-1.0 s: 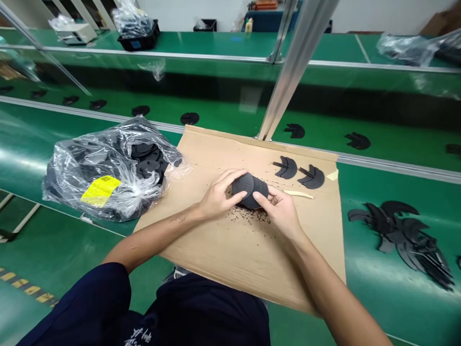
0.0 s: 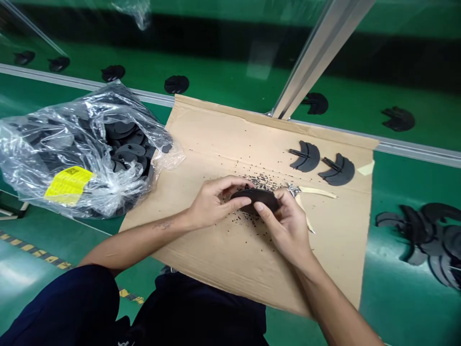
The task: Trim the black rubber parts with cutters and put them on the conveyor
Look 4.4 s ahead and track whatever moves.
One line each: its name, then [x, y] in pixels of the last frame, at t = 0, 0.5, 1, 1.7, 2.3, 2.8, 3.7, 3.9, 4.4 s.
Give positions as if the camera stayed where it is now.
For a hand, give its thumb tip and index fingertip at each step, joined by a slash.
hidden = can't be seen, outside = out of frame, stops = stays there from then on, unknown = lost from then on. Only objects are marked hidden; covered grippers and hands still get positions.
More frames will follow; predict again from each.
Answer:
cream-handled cutters: [303, 197] [303, 197] [303, 197] [303, 197] [303, 191] [282, 202] [274, 206] [274, 208] [275, 201]
black stemmed rubber part: [256, 200] [248, 203] [243, 210] [238, 209] [231, 179] [237, 189] [242, 199] [242, 201] [240, 196]
left hand: [251, 198]/[254, 184] [254, 210]/[257, 195] [254, 218]/[251, 207] [255, 224]/[250, 210] [236, 176]/[235, 170] [246, 192]/[245, 180] [245, 202]/[255, 194] [244, 203]/[255, 196] [248, 202]/[257, 190]
right hand: [256, 197]/[266, 204] [253, 210]/[247, 205] [253, 213]/[244, 208] [250, 215]/[243, 212] [298, 202]/[306, 182] [268, 205]/[267, 183] [266, 209]/[267, 188] [267, 211]/[265, 191] [267, 205]/[267, 185]

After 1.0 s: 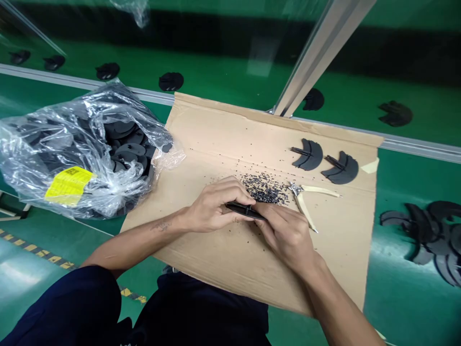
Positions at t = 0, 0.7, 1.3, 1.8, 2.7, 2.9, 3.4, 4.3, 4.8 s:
cream-handled cutters: [304, 196] [304, 196] [305, 190] [285, 201] [278, 206] [277, 208] [278, 200] [256, 220] [281, 205]
black stemmed rubber part: [245, 210] [239, 207] [235, 178] [239, 189] [244, 200] [244, 201] [241, 195] [243, 196] [251, 201]
left hand: [256, 217]/[253, 206] [257, 224]/[252, 209] [237, 175]/[237, 168] [248, 191]/[247, 178] [247, 202]/[258, 193] [247, 202]/[258, 196] [250, 201]/[260, 189] [248, 199]/[256, 189] [242, 193]/[259, 191]
right hand: [255, 212]/[246, 207] [252, 214]/[245, 212] [301, 201]/[309, 180] [271, 204]/[269, 182] [269, 208]/[269, 187] [269, 210]/[267, 190] [269, 205]/[269, 184] [254, 220]/[250, 204] [273, 205]/[271, 187]

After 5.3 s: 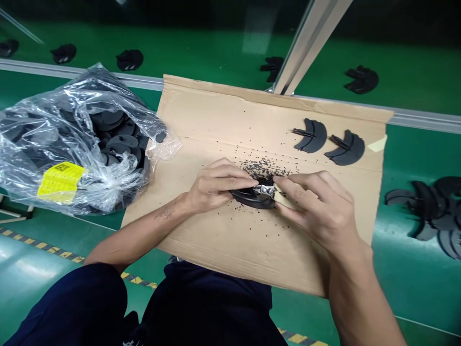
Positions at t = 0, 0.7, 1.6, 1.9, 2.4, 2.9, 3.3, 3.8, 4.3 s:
cream-handled cutters: [279, 196] [290, 188] [306, 191] [310, 189] [318, 187] stops
black stemmed rubber part: [251, 197] [250, 195] [210, 57] [185, 62] stops
black stemmed rubber part: [272, 67] [272, 67] [272, 67] [281, 59] [271, 210] [295, 186] [306, 191] [294, 198] [276, 195]
flat black rubber piece: hidden hidden hidden hidden hidden hidden [96, 112] [255, 181] [250, 183]
left hand: [243, 185]/[262, 184] [246, 195]/[259, 187] [224, 61]/[223, 56] [261, 57]/[267, 53] [258, 197]/[260, 196] [120, 116]/[123, 108] [102, 119]/[101, 102] [273, 186]/[260, 167] [255, 181]/[256, 158]
right hand: [275, 194]/[270, 180] [281, 189]/[282, 172] [305, 194]/[302, 189] [304, 187]/[302, 182] [271, 205]/[262, 182] [287, 168]/[282, 150] [292, 176]/[283, 163] [282, 186]/[269, 179] [266, 191]/[262, 191]

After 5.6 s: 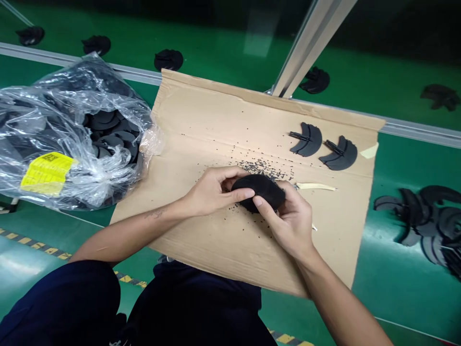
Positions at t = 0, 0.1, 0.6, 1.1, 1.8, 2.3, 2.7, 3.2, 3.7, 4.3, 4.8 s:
cream-handled cutters: [307, 188] [307, 188] [307, 188] [307, 188] [307, 188] [307, 188] [307, 188] [292, 192] [287, 195] [289, 192] [289, 188]
black stemmed rubber part: [261, 193] [257, 195] [251, 202] [249, 201] [243, 206] [247, 209] [248, 192] [246, 181] [246, 186] [242, 185] [239, 179]
left hand: [256, 191]/[254, 183] [255, 194]/[252, 185] [258, 211]/[265, 193] [255, 211]/[264, 191] [258, 213]/[250, 202] [252, 203]/[256, 205] [255, 196]/[261, 183] [251, 187]/[258, 173] [251, 189]/[262, 176] [249, 190]/[259, 176] [246, 181]/[255, 169]
right hand: [255, 194]/[262, 193] [253, 196]/[258, 195] [253, 203]/[253, 207] [252, 205]/[247, 200] [252, 208]/[244, 204] [251, 207]/[245, 203] [266, 209]/[264, 185] [288, 198]/[288, 172] [279, 200]/[282, 175] [281, 195]/[285, 176] [281, 188]/[286, 170]

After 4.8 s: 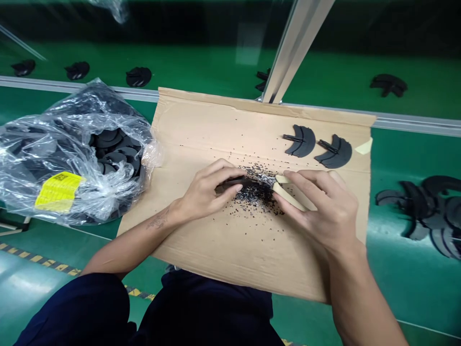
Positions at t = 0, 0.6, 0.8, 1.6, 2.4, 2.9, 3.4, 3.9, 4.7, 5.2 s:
cream-handled cutters: [284, 189] [264, 214] [285, 204] [278, 198] [278, 200] [285, 188] [306, 183] [309, 184] [304, 185] [304, 185]
black stemmed rubber part: [236, 184] [242, 192] [244, 189] [246, 198] [247, 201] [242, 188] [194, 61] [172, 69] stops
black stemmed rubber part: [262, 80] [262, 80] [262, 80] [262, 80] [262, 80] [262, 80] [262, 80] [269, 65] [256, 201] [258, 201]
left hand: [242, 186]/[250, 173] [247, 194]/[252, 182] [237, 186]/[251, 181] [239, 191]/[252, 187] [242, 194]/[254, 190] [244, 188]/[254, 174] [202, 57]/[204, 61] [250, 74]/[247, 67] [150, 135]/[150, 139] [134, 134]/[126, 125]
right hand: [278, 190]/[280, 173] [257, 219]/[254, 197] [271, 208]/[275, 183] [274, 199]/[275, 181] [273, 203]/[277, 188] [281, 190]/[287, 174] [305, 183]/[302, 171] [305, 180]/[304, 174] [261, 202]/[252, 190] [262, 200]/[252, 190]

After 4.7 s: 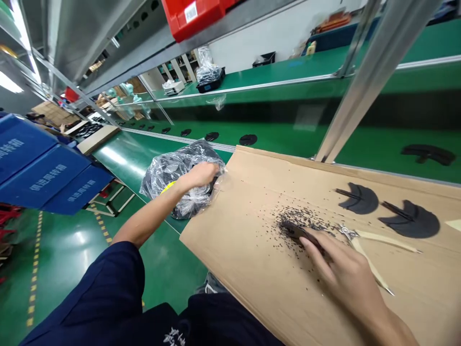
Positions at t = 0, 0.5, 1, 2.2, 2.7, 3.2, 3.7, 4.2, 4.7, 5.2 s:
black stemmed rubber part: [299, 234] [300, 235] [299, 234] [300, 225] [306, 227] [299, 233] [286, 237] [283, 235] [283, 239] [283, 240]
flat black rubber piece: hidden [208, 170] [209, 175] [296, 217] [303, 221] [295, 230] hidden hidden hidden hidden
left hand: [223, 174]/[221, 177] [210, 172]/[207, 166] [209, 173]/[215, 169] [281, 223]/[299, 206] [294, 248]/[305, 211] [292, 241]/[298, 211] [287, 242]/[295, 227] [287, 237]/[293, 225] [286, 240]/[292, 231] [287, 244]/[290, 234]
right hand: [304, 241]/[296, 229] [305, 240]/[296, 229] [302, 236]/[298, 232] [299, 227]/[302, 230] [302, 225]/[309, 237] [294, 230]/[304, 240] [292, 242]/[282, 233] [290, 243]/[280, 234] [290, 244]/[281, 238] [287, 244]/[282, 242]

